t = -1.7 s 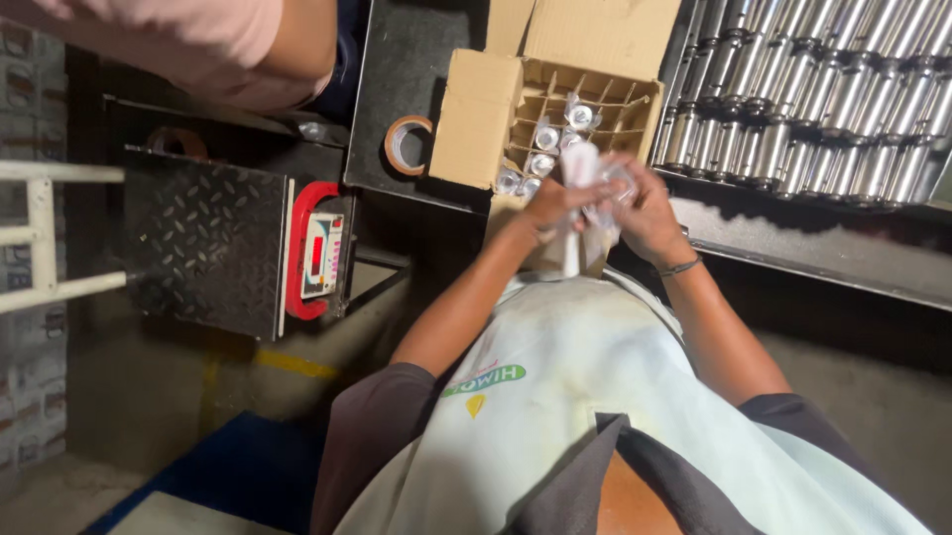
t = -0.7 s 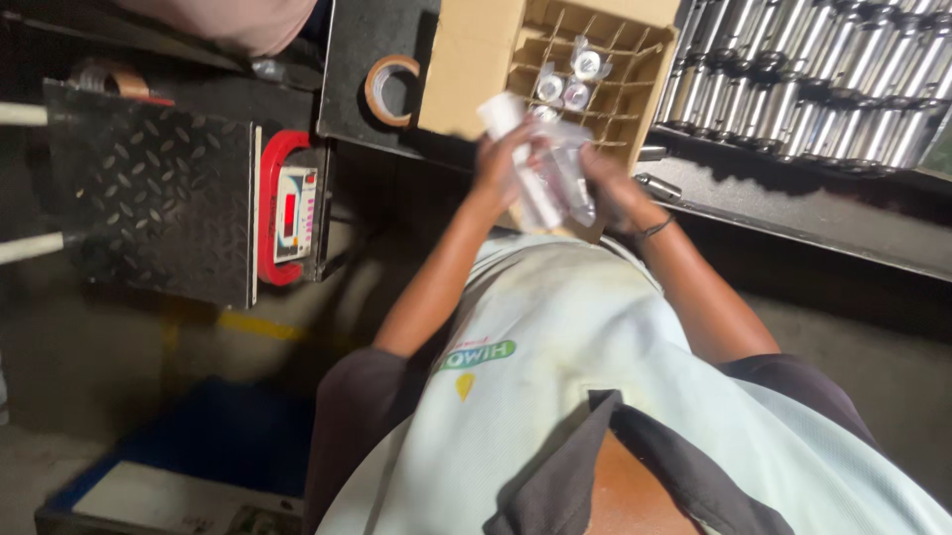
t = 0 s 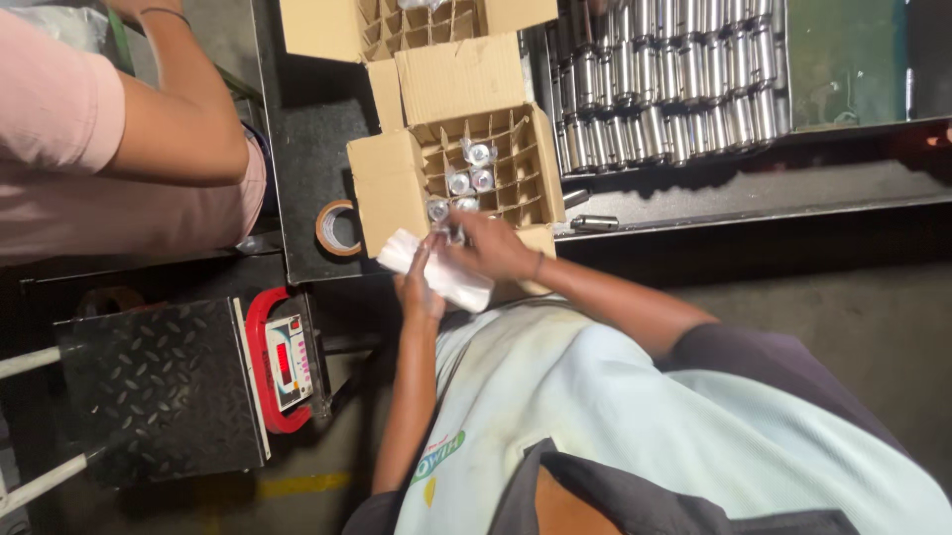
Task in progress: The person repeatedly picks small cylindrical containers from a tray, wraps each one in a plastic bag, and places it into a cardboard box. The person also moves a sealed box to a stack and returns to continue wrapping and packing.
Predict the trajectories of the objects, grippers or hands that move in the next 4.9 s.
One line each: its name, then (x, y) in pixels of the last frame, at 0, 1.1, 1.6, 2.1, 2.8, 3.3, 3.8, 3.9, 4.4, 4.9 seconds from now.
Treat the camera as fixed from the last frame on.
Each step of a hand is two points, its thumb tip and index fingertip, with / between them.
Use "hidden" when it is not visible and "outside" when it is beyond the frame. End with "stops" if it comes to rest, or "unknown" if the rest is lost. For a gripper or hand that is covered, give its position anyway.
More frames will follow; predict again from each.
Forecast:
bundle of plastic bags: (434, 270) (458, 208) (513, 210) (442, 271) (469, 231) (458, 196) (488, 197) (487, 192) (445, 248) (438, 271)
steel cylinder: hidden hidden (532, 210) (429, 178) (430, 186) stops
steel cylinder: hidden hidden hidden hidden hidden hidden hidden (590, 147) (479, 203) (428, 159)
clear plastic bag: hidden (492, 197) (495, 192) (430, 177) (430, 188) hidden hidden hidden hidden hidden
clear plastic bag: hidden hidden hidden hidden (530, 216) (488, 185) (515, 180) (514, 178) (464, 196) (430, 161)
left hand: (434, 246)/(433, 233) (481, 210)/(470, 210) (517, 207)/(514, 194) (429, 224)/(434, 230) (485, 195)/(486, 198) (477, 192)/(466, 192) (508, 189)/(498, 189) (507, 187)/(497, 184) (432, 201)/(441, 210) (439, 237)/(444, 229)
right hand: (447, 229)/(440, 203) (572, 115)/(597, 88) (551, 202)/(538, 201) (432, 188)/(420, 167) (520, 190)/(526, 182) (602, 107)/(628, 97) unknown

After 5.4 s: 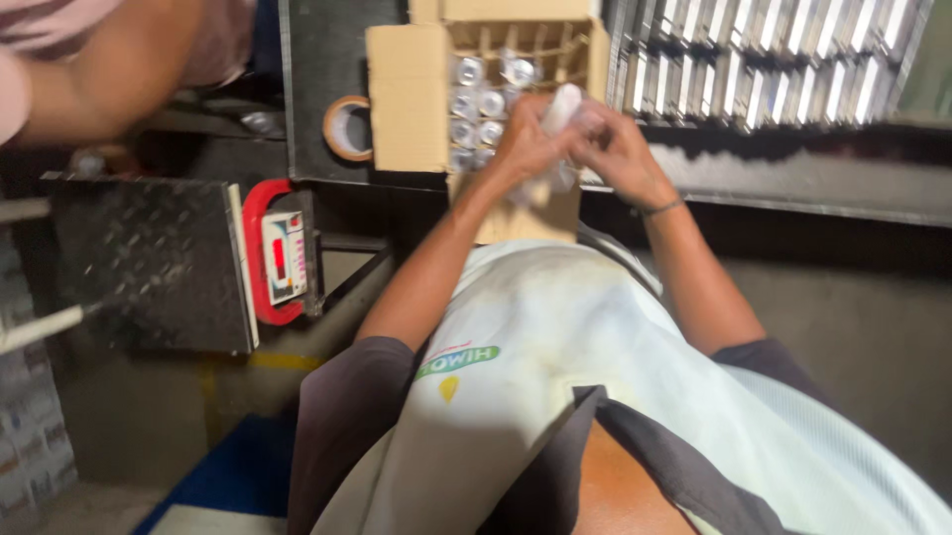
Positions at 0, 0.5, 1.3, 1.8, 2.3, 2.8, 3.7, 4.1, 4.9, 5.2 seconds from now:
bundle of plastic bags: (559, 113) (528, 111) (452, 200) (510, 171) (513, 113) (549, 125) (526, 167) (536, 186) (479, 207) (513, 178)
steel cylinder: hidden hidden (516, 36) (466, 30) stops
steel cylinder: hidden hidden hidden hidden hidden (724, 79) (545, 146) (544, 139) (530, 129) hidden
clear plastic bag: (562, 156) (535, 83) (498, 8) (472, 31) hidden hidden hidden hidden hidden hidden
clear plastic bag: hidden hidden hidden (542, 118) (538, 142) (571, 142) (508, 143) (522, 138) (530, 129) hidden
left hand: (576, 123)/(571, 122) (546, 112)/(529, 113) (453, 153)/(456, 154) (509, 118)/(518, 106) (535, 127)/(521, 120) (570, 124)/(560, 114) (536, 178)/(538, 148) (544, 190)/(547, 170) (483, 173)/(493, 166) (507, 148)/(528, 139)
right hand: (580, 143)/(580, 116) (698, 15)/(710, 38) (500, 57)/(520, 14) (545, 106)/(547, 113) (691, 102)/(740, 72) (700, 89)/(719, 113) (556, 165)/(553, 130) (570, 147)/(577, 131) (527, 134)/(543, 106) (532, 158)/(542, 148)

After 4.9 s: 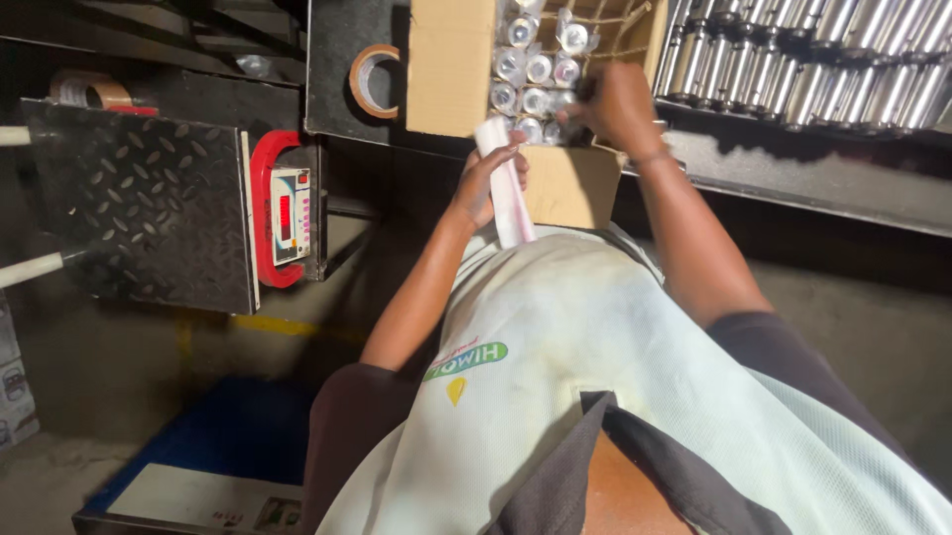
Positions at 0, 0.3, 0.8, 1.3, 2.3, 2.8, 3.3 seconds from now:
bundle of plastic bags: (504, 181) (545, 154) (585, 112) (593, 106) (508, 146) (559, 103) (545, 97)
steel cylinder: hidden hidden hidden (661, 119) (547, 32) stops
clear plastic bag: hidden hidden (580, 88) (618, 74) (546, 32) hidden hidden
clear plastic bag: hidden hidden hidden hidden hidden (600, 124) (587, 84)
left hand: (513, 145)/(522, 140) (542, 122)/(562, 114) (598, 125)/(585, 119) (615, 107)/(608, 97) (509, 114)/(521, 104) (584, 119)/(570, 116) (567, 92)/(550, 84)
right hand: (560, 108)/(580, 80) (569, 135)/(581, 125) (671, 135)/(723, 86) (673, 138)/(665, 118) (523, 130)/(543, 110) (618, 126)/(617, 82) (717, 36)/(671, 50)

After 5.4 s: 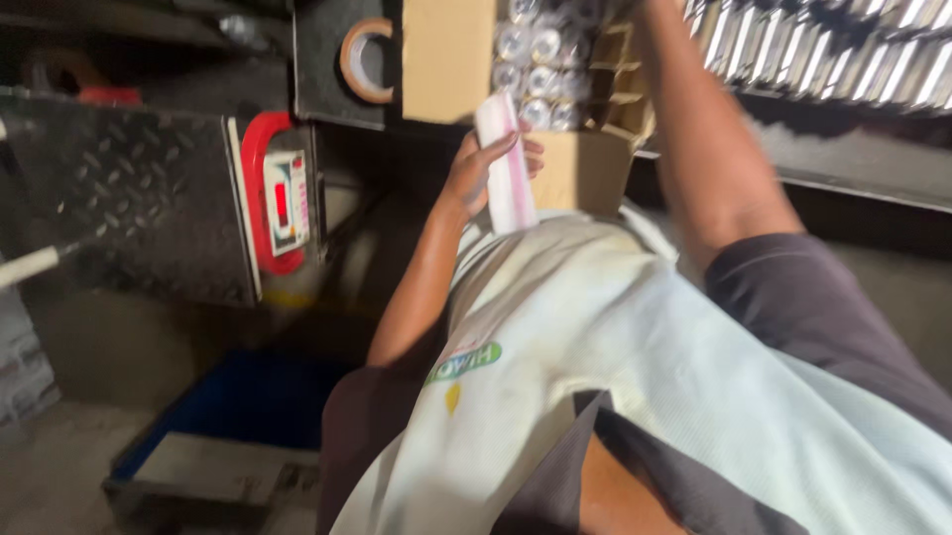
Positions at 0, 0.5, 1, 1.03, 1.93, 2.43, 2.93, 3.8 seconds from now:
bundle of plastic bags: (506, 163) (504, 161) (515, 127) (527, 133) (552, 67) (498, 126) (517, 133) (557, 75)
left hand: (514, 134)/(527, 126) (512, 132)/(525, 125) (517, 104)/(527, 89) (520, 103)/(529, 88) (582, 67)/(562, 77) (516, 70)/(520, 84) (524, 100)/(534, 86) (582, 74)/(560, 80)

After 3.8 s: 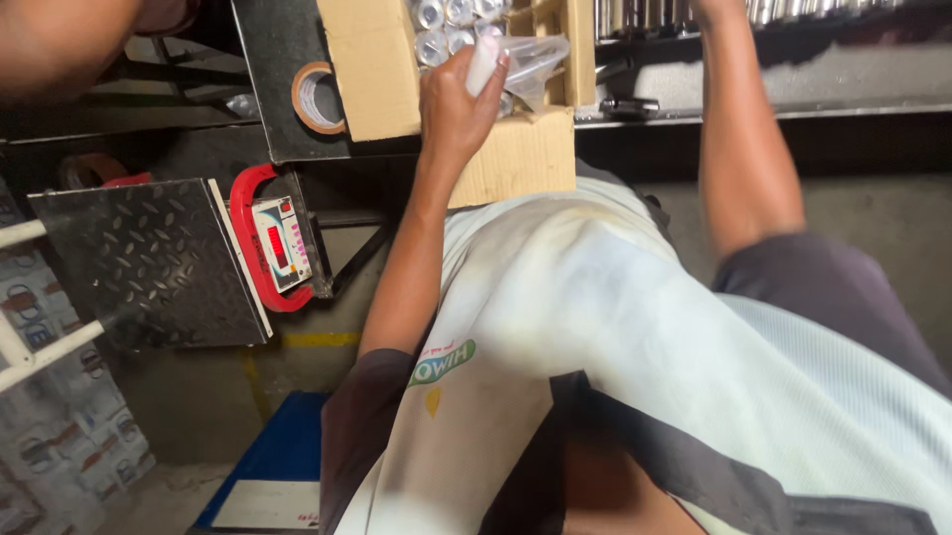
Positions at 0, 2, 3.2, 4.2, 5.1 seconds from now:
bundle of plastic bags: (482, 65) (514, 64) (486, 146) (495, 75) (477, 156)
clear plastic bag: hidden hidden hidden (537, 73) (536, 30)
left hand: (504, 58)/(489, 69) (538, 63)/(533, 63) (494, 117)/(507, 104) (517, 76)/(506, 74) (486, 113)/(491, 111)

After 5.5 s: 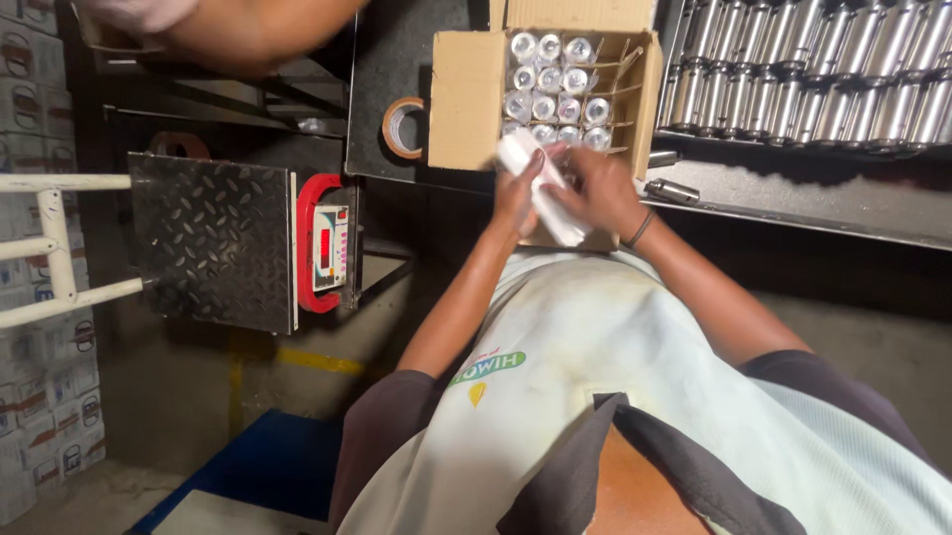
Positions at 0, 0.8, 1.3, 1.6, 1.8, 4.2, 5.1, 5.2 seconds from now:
bundle of plastic bags: (541, 186) (547, 139) (585, 169) (536, 143) (543, 142) (585, 131) (538, 206) (538, 193)
clear plastic bag: hidden (553, 117) (578, 126) (560, 110) (577, 117) hidden hidden hidden
left hand: (549, 155)/(561, 144) (559, 144)/(554, 137) (589, 169)/(587, 152) (553, 146)/(543, 143) (557, 146)/(552, 142) (603, 133)/(592, 136) (551, 169)/(558, 166) (561, 165)/(565, 160)

